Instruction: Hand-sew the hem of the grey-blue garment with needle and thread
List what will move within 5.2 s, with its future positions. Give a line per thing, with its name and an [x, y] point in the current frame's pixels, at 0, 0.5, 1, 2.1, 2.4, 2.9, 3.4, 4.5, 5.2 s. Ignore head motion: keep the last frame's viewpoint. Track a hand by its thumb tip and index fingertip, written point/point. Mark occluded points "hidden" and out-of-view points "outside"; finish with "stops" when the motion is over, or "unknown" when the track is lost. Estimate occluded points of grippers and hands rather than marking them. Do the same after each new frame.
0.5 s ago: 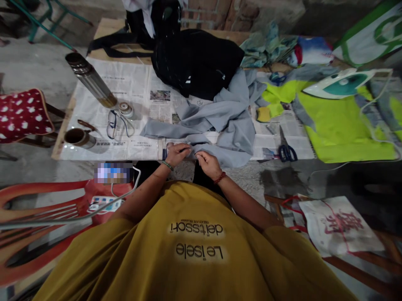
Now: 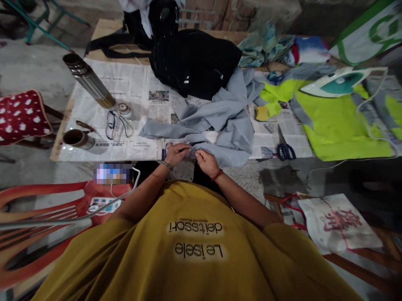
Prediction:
sewing needle with thread: [195, 152] [193, 150] [194, 151] [203, 144] [197, 141] [193, 142] [202, 125] [283, 71] [209, 140]
right hand: [195, 154]/[193, 156] [193, 153]/[192, 157] [194, 152]/[194, 157] [204, 146]/[201, 147] [198, 137]/[200, 143] [192, 142]/[192, 144] [197, 124]/[201, 127] [280, 71]/[277, 71] [209, 141]/[208, 144]

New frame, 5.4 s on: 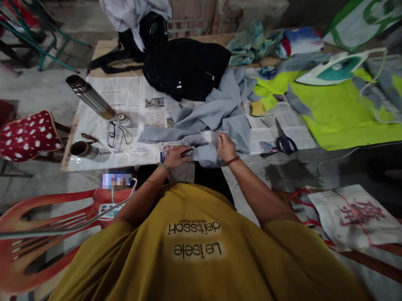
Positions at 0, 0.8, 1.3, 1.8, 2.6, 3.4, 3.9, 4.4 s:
grey-blue garment: [220, 117] [217, 118] stops
sewing needle with thread: [219, 136] [226, 134] [229, 135] [228, 134] [230, 133] [228, 119] hidden hidden
left hand: [188, 156]/[191, 150] [180, 144]/[178, 138] [186, 141]/[188, 138] [191, 149]/[190, 147] [196, 144]/[195, 143] [193, 143]/[192, 143] stops
right hand: [217, 137]/[215, 137] [226, 135]/[224, 135] [229, 134]/[227, 136] [229, 135]/[227, 135] [231, 132]/[229, 134] [229, 118]/[227, 119] unknown

